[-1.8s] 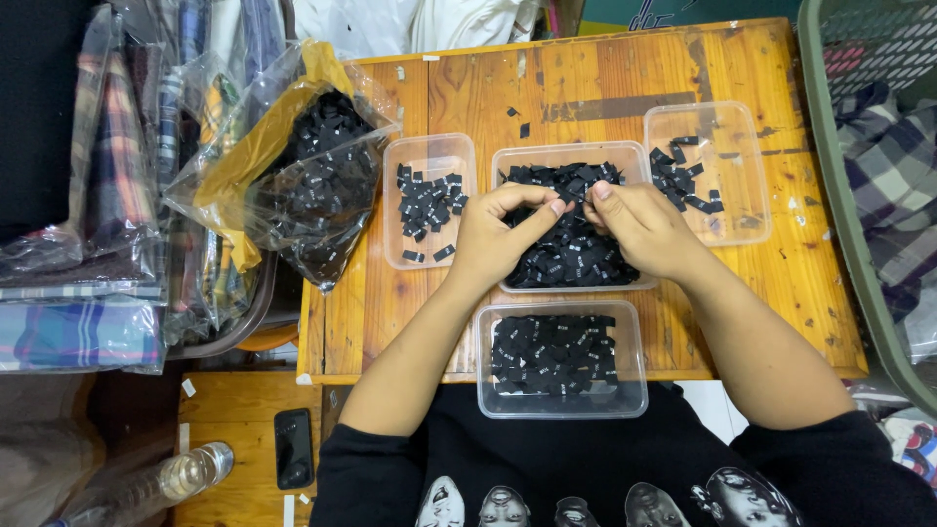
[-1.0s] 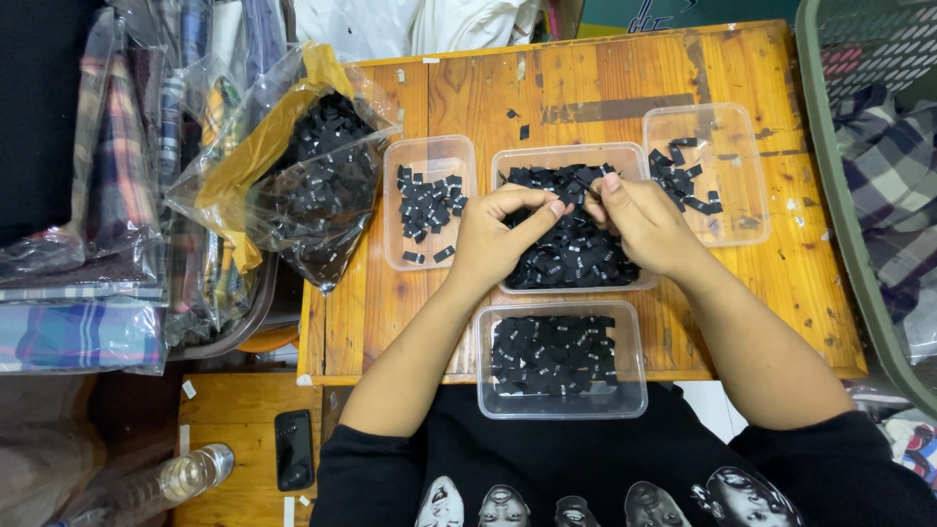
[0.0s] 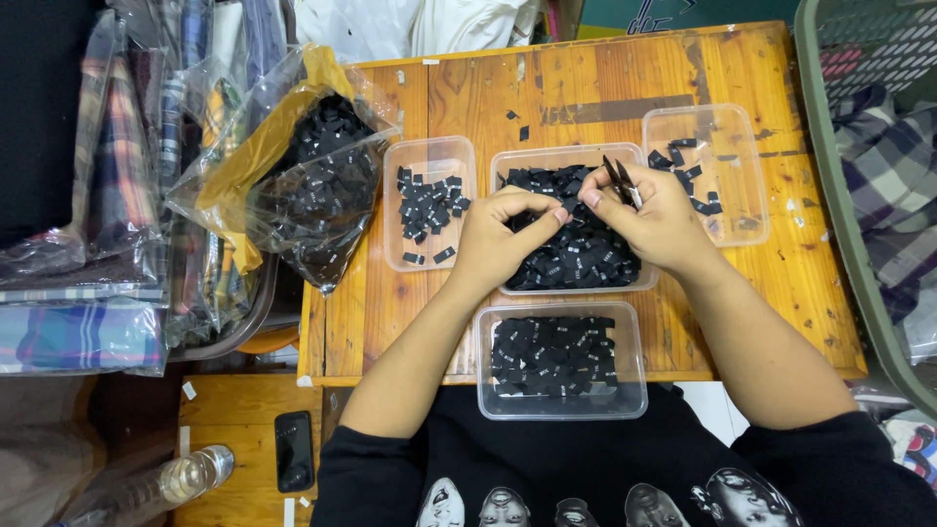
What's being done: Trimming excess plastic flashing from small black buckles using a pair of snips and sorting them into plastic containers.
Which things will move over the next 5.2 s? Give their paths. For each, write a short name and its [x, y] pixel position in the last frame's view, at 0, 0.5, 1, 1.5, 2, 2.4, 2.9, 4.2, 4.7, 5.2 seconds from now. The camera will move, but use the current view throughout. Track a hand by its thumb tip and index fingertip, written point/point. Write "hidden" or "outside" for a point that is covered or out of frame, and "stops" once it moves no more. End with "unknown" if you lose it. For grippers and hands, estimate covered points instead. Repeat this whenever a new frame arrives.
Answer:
black thread snips: [622, 183] [590, 203] [588, 205] [587, 207] [586, 210] stops
right hand: [584, 194]/[580, 187] [597, 177]/[595, 234] [594, 181]/[597, 235] [593, 182]/[598, 239] [591, 182]/[602, 241] stops

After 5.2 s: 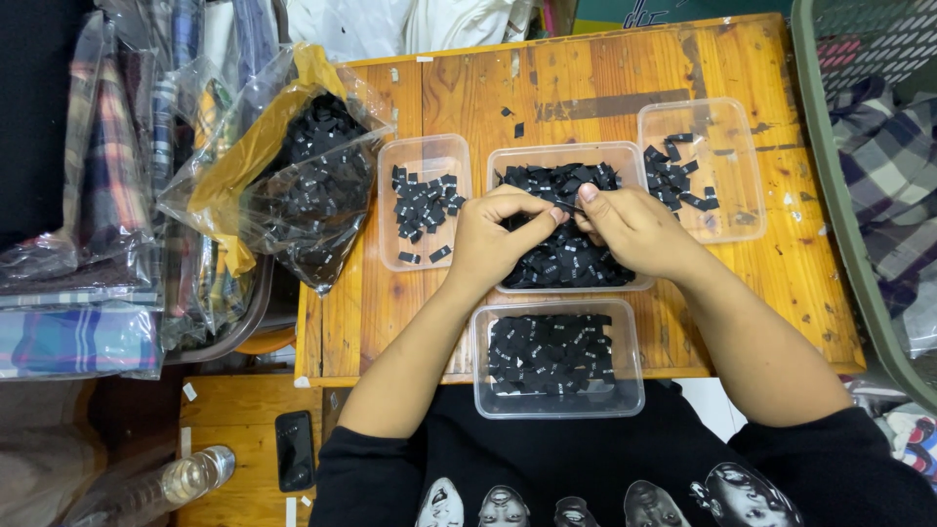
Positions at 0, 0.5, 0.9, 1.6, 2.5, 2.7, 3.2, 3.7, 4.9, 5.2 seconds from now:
black thread snips: [575, 209] [576, 208] [575, 209] [603, 205] [607, 180] [609, 187] [609, 182] [614, 179] [585, 198] [585, 198]
right hand: [582, 182]/[601, 243] [584, 182]/[603, 245] [582, 183]/[603, 244] [564, 231]/[564, 218] [583, 187]/[571, 192] [574, 194]/[568, 192] [576, 190]/[572, 193] [576, 187]/[574, 187] [591, 172]/[591, 231] [589, 171]/[596, 230]

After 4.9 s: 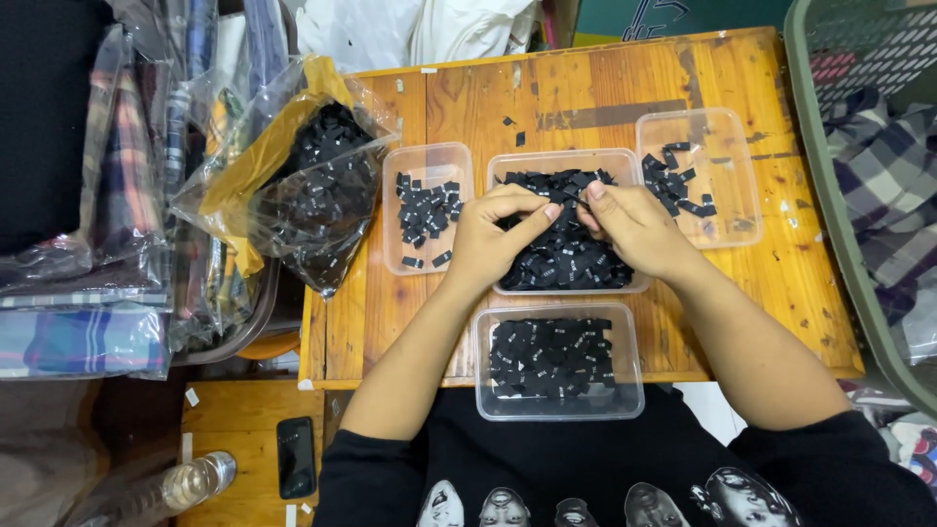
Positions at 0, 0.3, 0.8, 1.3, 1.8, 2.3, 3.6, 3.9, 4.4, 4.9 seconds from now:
black thread snips: [584, 203] [584, 203] [610, 192] [705, 137] [711, 147] [714, 124] [610, 195] [614, 191] [572, 237] [608, 190]
small black buckle piece: [565, 208] [565, 208] [564, 208] [674, 145] hidden hidden hidden hidden hidden hidden
left hand: [557, 212]/[559, 205] [558, 212]/[559, 206] [561, 218]/[565, 211] [545, 205]/[551, 198] [573, 234]/[573, 231] [571, 235]/[572, 237] [552, 243]/[558, 236] [535, 238]/[550, 195] [538, 259]/[534, 250] [547, 228]/[548, 229]
right hand: [590, 178]/[590, 235] [588, 177]/[595, 235] [569, 213]/[572, 202] [678, 139]/[672, 151] [694, 166]/[705, 161] [713, 134]/[701, 132] [580, 210]/[577, 212] [584, 202]/[579, 195] [586, 248]/[571, 228] [583, 193]/[568, 180]

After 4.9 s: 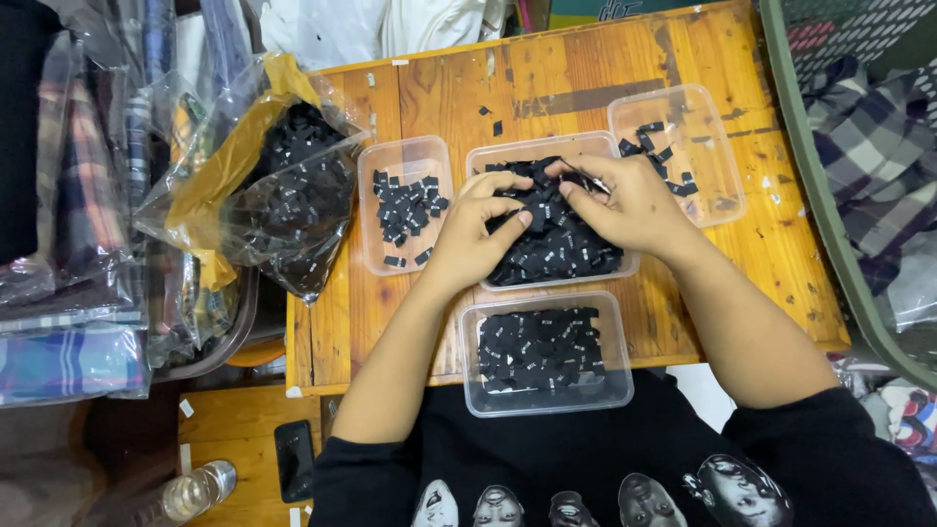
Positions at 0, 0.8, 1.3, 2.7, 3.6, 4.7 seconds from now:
black thread snips: [587, 177] [590, 180] [590, 179] [603, 154] [610, 149] [605, 186]
left hand: [529, 219]/[531, 221] [528, 219]/[532, 222] [541, 223]/[540, 217] [543, 252]/[551, 206] [545, 190]/[546, 182] [547, 189]/[549, 188]
right hand: [562, 182]/[547, 169] [562, 183]/[550, 185] [562, 182]/[553, 187] [576, 155]/[568, 167] [580, 146]/[575, 169] [574, 234]/[574, 213]

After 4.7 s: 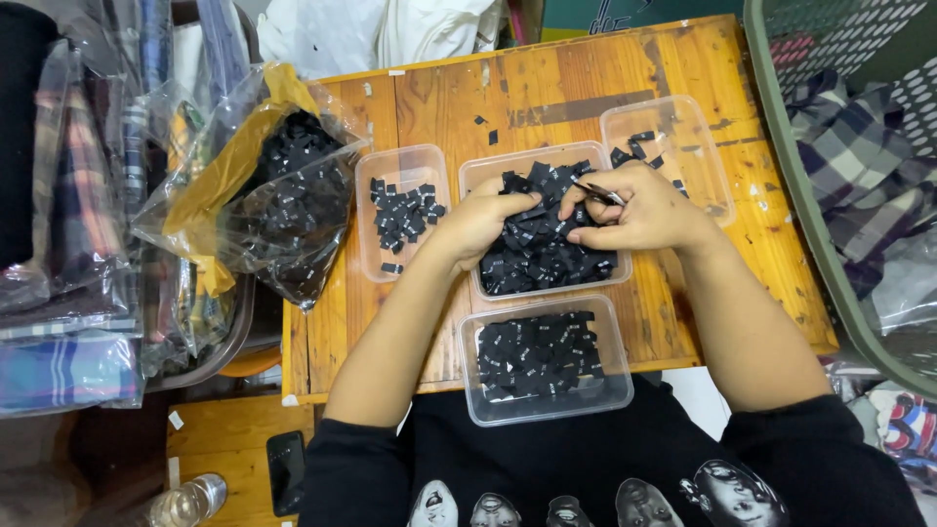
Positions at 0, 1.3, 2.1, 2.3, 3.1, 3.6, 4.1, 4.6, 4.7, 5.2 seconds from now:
black thread snips: [600, 193] [618, 157] [615, 160] [619, 151] [612, 158] [584, 170] [573, 181] stops
left hand: [543, 196]/[545, 196] [553, 185]/[559, 175] [561, 197]/[560, 179] [549, 186]/[555, 177] [558, 195]/[553, 175] [547, 172]/[548, 164] [552, 182]/[548, 171] stops
right hand: [571, 241]/[570, 219] [573, 188]/[580, 175] [572, 184]/[578, 175] [578, 176]/[584, 166] [564, 179]/[571, 167] [597, 145]/[566, 192] [580, 162]/[574, 214] [580, 161]/[581, 217] stops

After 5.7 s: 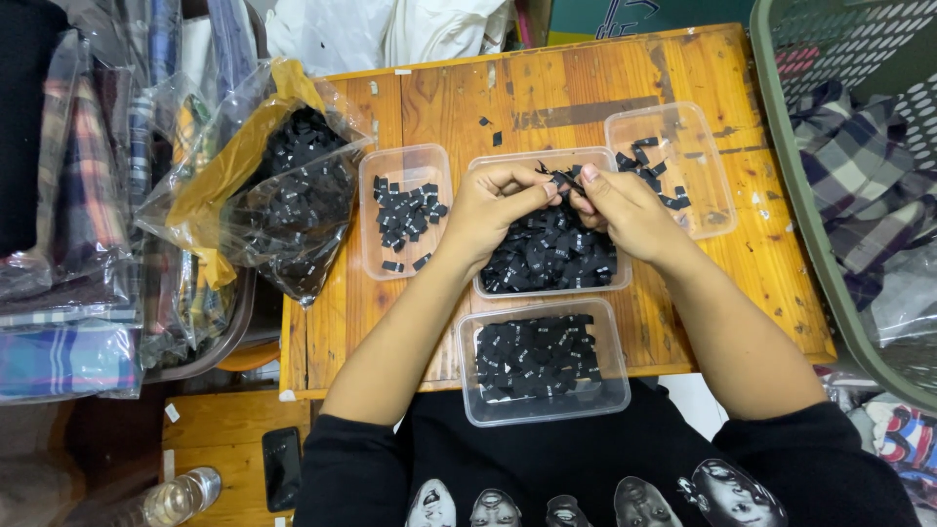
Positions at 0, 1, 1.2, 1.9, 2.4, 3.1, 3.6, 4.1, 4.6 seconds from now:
black thread snips: [572, 181] [570, 182] [569, 181] [569, 181] [569, 182] [571, 182] [576, 177] [605, 167] [598, 174]
left hand: [558, 188]/[558, 175] [557, 191]/[557, 179] [558, 191]/[557, 179] [557, 194]/[556, 181] [557, 195]/[556, 182] [558, 195]/[555, 182] [555, 185]/[557, 175] [554, 182]/[560, 178] [549, 189]/[551, 196]
right hand: [584, 163]/[586, 218] [582, 162]/[591, 221] [582, 162]/[591, 221] [582, 162]/[589, 220] [583, 163]/[592, 221] [582, 164]/[595, 227] [591, 155]/[578, 211] [564, 173]/[559, 157] [559, 188]/[561, 173]

